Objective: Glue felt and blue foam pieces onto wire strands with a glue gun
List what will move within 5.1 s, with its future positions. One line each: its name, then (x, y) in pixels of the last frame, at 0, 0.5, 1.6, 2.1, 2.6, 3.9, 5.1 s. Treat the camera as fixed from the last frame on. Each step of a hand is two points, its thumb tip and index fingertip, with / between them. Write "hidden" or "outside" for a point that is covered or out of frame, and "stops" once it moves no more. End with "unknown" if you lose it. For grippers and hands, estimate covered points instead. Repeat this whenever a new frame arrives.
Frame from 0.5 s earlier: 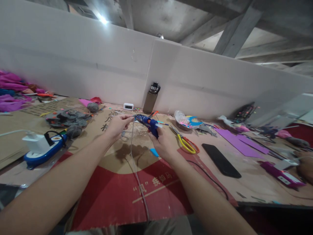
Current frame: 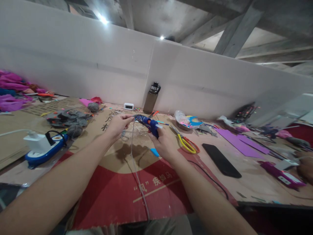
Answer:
blue hot glue gun: (149, 123) (149, 122) (149, 123) (159, 123) hidden (168, 137) (168, 137)
gray wire strand with felt tip: (132, 155) (133, 156) (133, 156) (133, 155) (135, 159) (147, 165) (150, 167)
left hand: (136, 118)/(135, 120) (136, 117)/(135, 118) (137, 117)/(135, 119) (135, 116)/(133, 118) (136, 119)/(138, 117) (140, 119)/(140, 121) (144, 121)/(144, 123)
right hand: (150, 133)/(148, 129) (151, 132)/(149, 128) (150, 133)/(149, 124) (158, 130)/(159, 130) (144, 121)/(149, 121) (143, 119)/(144, 123) (145, 121)/(144, 123)

